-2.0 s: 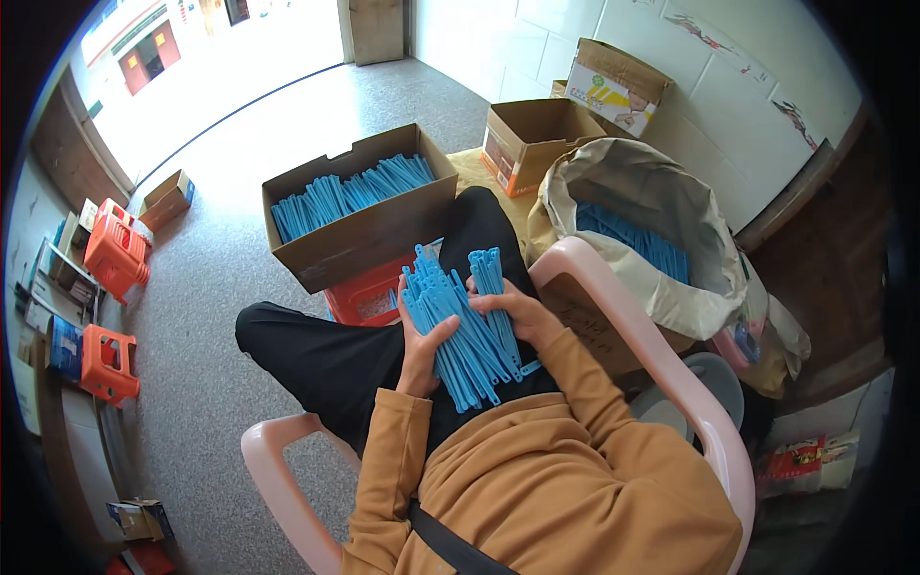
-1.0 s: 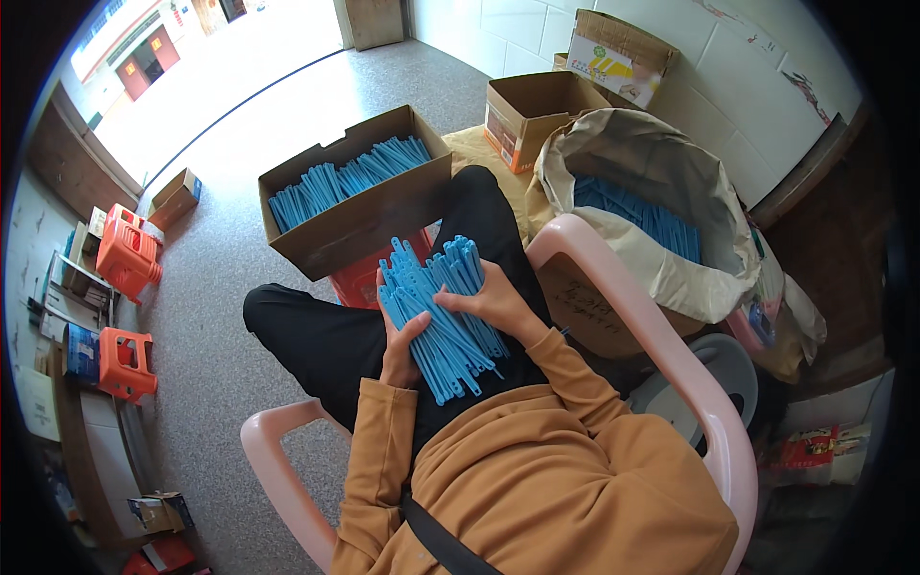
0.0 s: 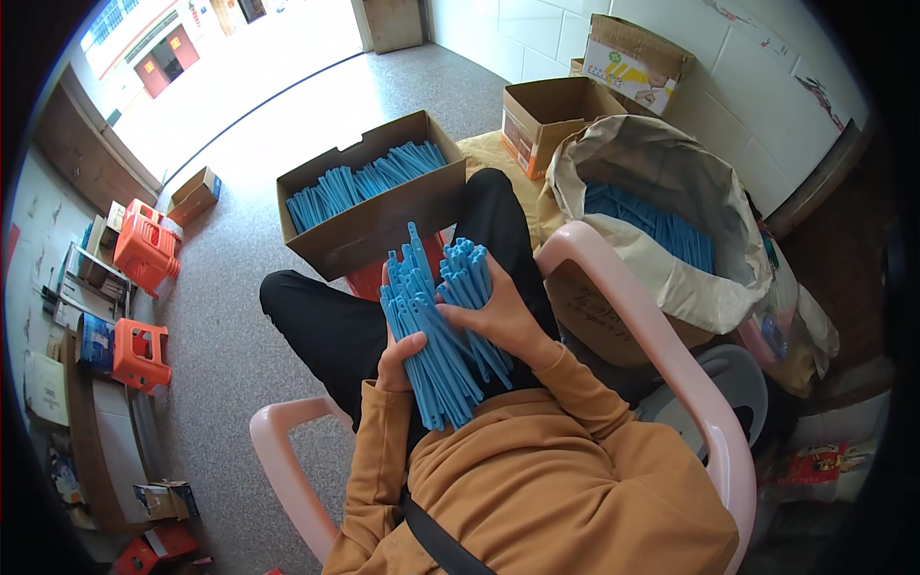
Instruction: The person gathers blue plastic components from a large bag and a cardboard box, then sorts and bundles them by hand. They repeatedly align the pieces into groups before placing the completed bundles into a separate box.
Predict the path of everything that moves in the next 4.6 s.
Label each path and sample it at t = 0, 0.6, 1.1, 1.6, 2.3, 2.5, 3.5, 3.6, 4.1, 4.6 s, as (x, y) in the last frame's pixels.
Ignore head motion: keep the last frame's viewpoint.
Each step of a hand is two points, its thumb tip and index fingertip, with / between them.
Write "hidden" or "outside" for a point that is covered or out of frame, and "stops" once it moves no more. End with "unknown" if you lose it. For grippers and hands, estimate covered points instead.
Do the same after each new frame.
large bundle of blue plastic sticks: (425, 333) (429, 336) (431, 336) (438, 346) (443, 339) (443, 339) (436, 340) (436, 339) (443, 344) (441, 345)
left hand: (416, 334)/(413, 292) (420, 332)/(399, 280) (426, 330)/(401, 271) (437, 334)/(417, 276) (446, 333)/(418, 267) (445, 334)/(419, 269) (430, 327)/(409, 274) (427, 330)/(409, 275) (425, 315)/(406, 269) (444, 331)/(406, 271)
right hand: (441, 309)/(450, 260) (437, 296)/(454, 261) (441, 297)/(445, 270) (445, 309)/(442, 265) (454, 303)/(454, 262) (460, 302)/(455, 262) (448, 307)/(440, 277) (450, 302)/(444, 275) (445, 314)/(453, 285) (453, 308)/(453, 279)

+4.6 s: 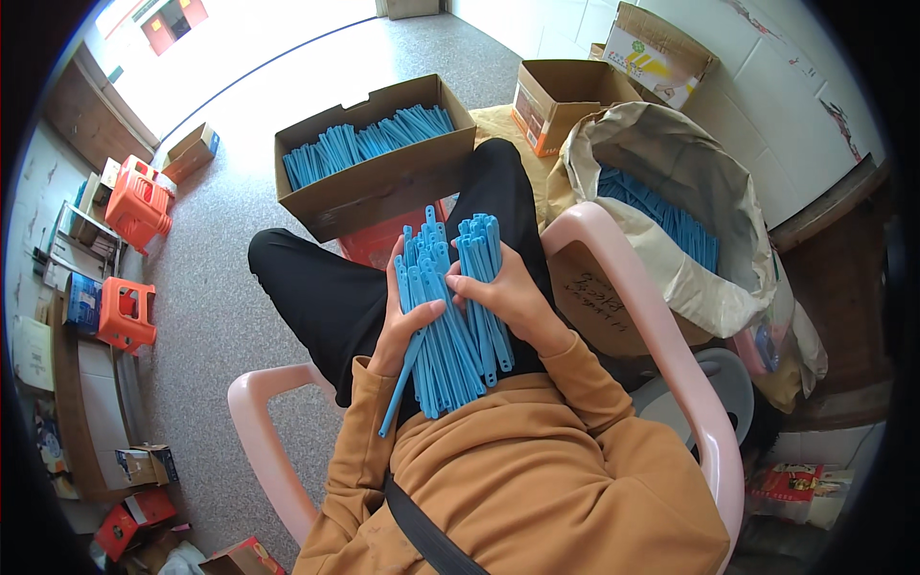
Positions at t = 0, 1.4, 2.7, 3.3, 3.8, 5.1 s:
large bundle of blue plastic sticks: (436, 319) (426, 317) (413, 267) (420, 289) (380, 292) (430, 324)
smaller aligned bundle of blue plastic sticks: (484, 287) (481, 289) (489, 271) (486, 278) (451, 304) (498, 293)
left hand: (441, 305)/(404, 238) (423, 307)/(399, 241) (457, 319)/(352, 219) (456, 322)/(367, 230) (399, 333)/(354, 250) (432, 362)/(439, 287)
right hand: (452, 281)/(454, 250) (444, 289)/(452, 253) (451, 314)/(460, 241) (448, 302)/(454, 265) (415, 314)/(424, 275) (465, 318)/(462, 288)

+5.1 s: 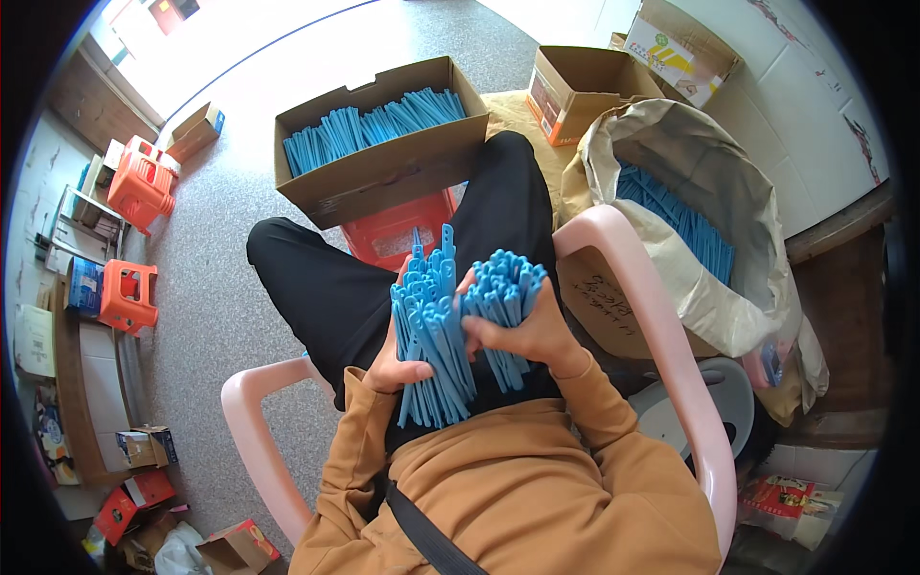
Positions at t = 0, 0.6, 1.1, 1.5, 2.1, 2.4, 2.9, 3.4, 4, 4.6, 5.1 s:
smaller aligned bundle of blue plastic sticks: (503, 302) (500, 286) (499, 280) (501, 267) (549, 275) (541, 272) (556, 236) (620, 242) (492, 312) (486, 310) (488, 304)
single blue plastic stick: hidden hidden hidden hidden hidden hidden (403, 390) (395, 401) (401, 455) stops
left hand: (429, 371)/(441, 286) (419, 340)/(421, 267) (423, 339)/(418, 255) (422, 339)/(418, 249) (411, 337)/(446, 295) (416, 340)/(444, 278) (411, 345)/(458, 295) (423, 353)/(470, 303) (441, 338)/(429, 245) (448, 341)/(428, 244) (454, 326)/(420, 241)
right hand: (466, 327)/(464, 295) (463, 279)/(465, 260) (467, 270)/(474, 245) (467, 250)/(480, 226) (528, 241)/(558, 210) (542, 238)/(575, 206) (562, 197)/(607, 162) (564, 249)/(594, 167) (452, 318)/(467, 285) (450, 304)/(470, 262) (452, 294)/(464, 256)

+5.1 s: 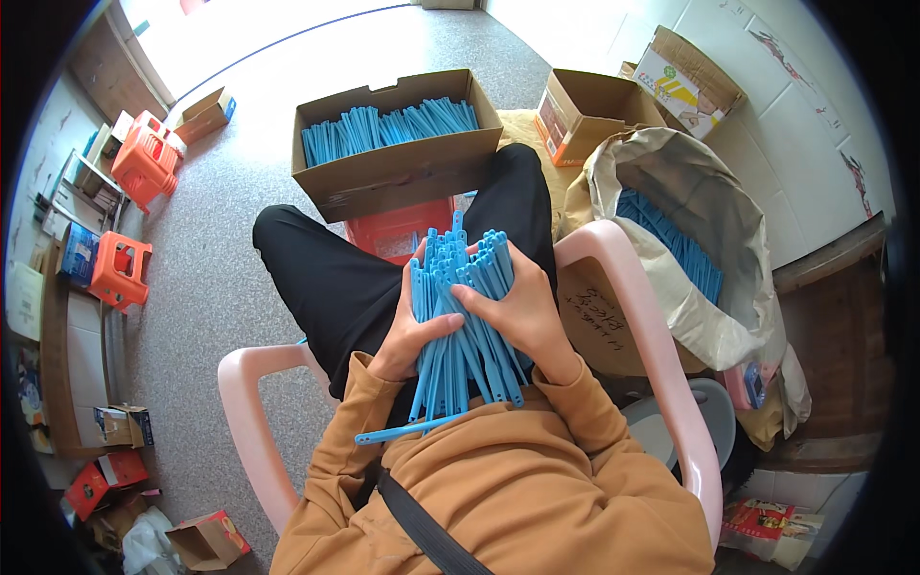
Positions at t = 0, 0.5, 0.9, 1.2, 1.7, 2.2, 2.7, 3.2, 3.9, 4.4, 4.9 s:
large bundle of blue plastic sticks: (443, 322) (447, 324) (443, 318) (430, 309) (425, 310) (417, 299) (413, 297) (428, 303) (463, 313) (409, 304) (421, 298)
smaller aligned bundle of blue plastic sticks: (494, 302) (500, 301) (546, 270) (597, 248) (561, 251) (454, 401) (453, 342) (559, 240) (532, 243) (556, 256) (533, 307)
single blue plastic stick: (410, 428) (410, 428) (410, 428) (410, 428) (410, 428) (398, 415) (408, 403) hidden hidden hidden hidden
single blue plastic stick: hidden hidden hidden (507, 331) (464, 279) stops
left hand: (462, 319)/(433, 239) (477, 335)/(437, 239) (457, 326)/(430, 240) (440, 318)/(412, 242) (427, 313)/(408, 245) (421, 295)/(396, 241) (417, 284)/(391, 237) (435, 312)/(410, 242) (481, 377)/(432, 251) (446, 360)/(362, 246) (466, 351)/(376, 265)
right hand: (461, 289)/(475, 255) (470, 287)/(484, 239) (521, 261)/(539, 200) (594, 224)/(641, 164) (536, 230)/(569, 193) (463, 414)/(432, 378) (446, 369)/(436, 326) (547, 247)/(561, 209) (509, 247)/(520, 197) (533, 236)/(558, 201) (471, 353)/(482, 252)

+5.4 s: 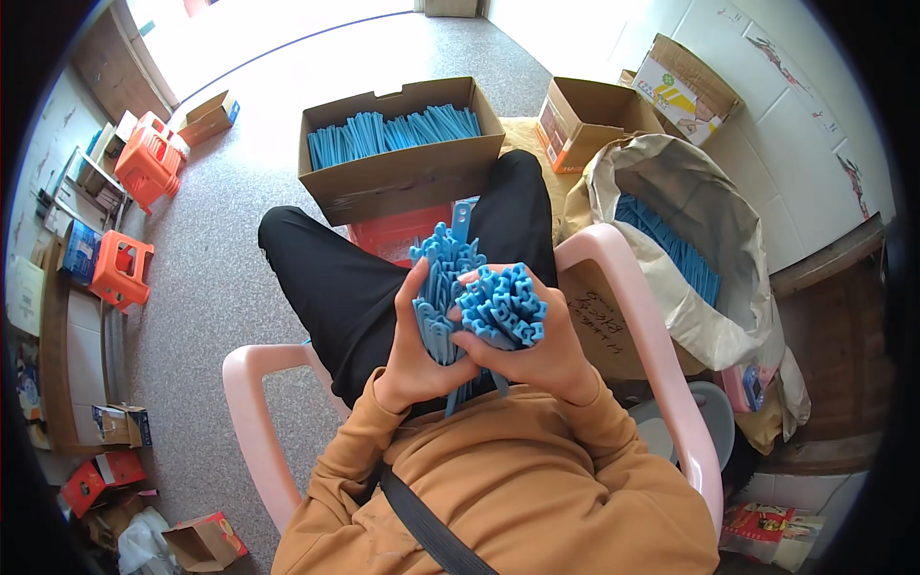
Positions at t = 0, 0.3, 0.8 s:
large bundle of blue plastic sticks: (444, 295) (454, 315) (459, 311)
smaller aligned bundle of blue plastic sticks: (502, 310) (495, 304) (531, 295)
left hand: (482, 356)/(424, 258) (481, 374)/(452, 250) (474, 364)/(457, 256)
right hand: (460, 341)/(470, 279) (468, 340)/(471, 283) (503, 344)/(488, 273)

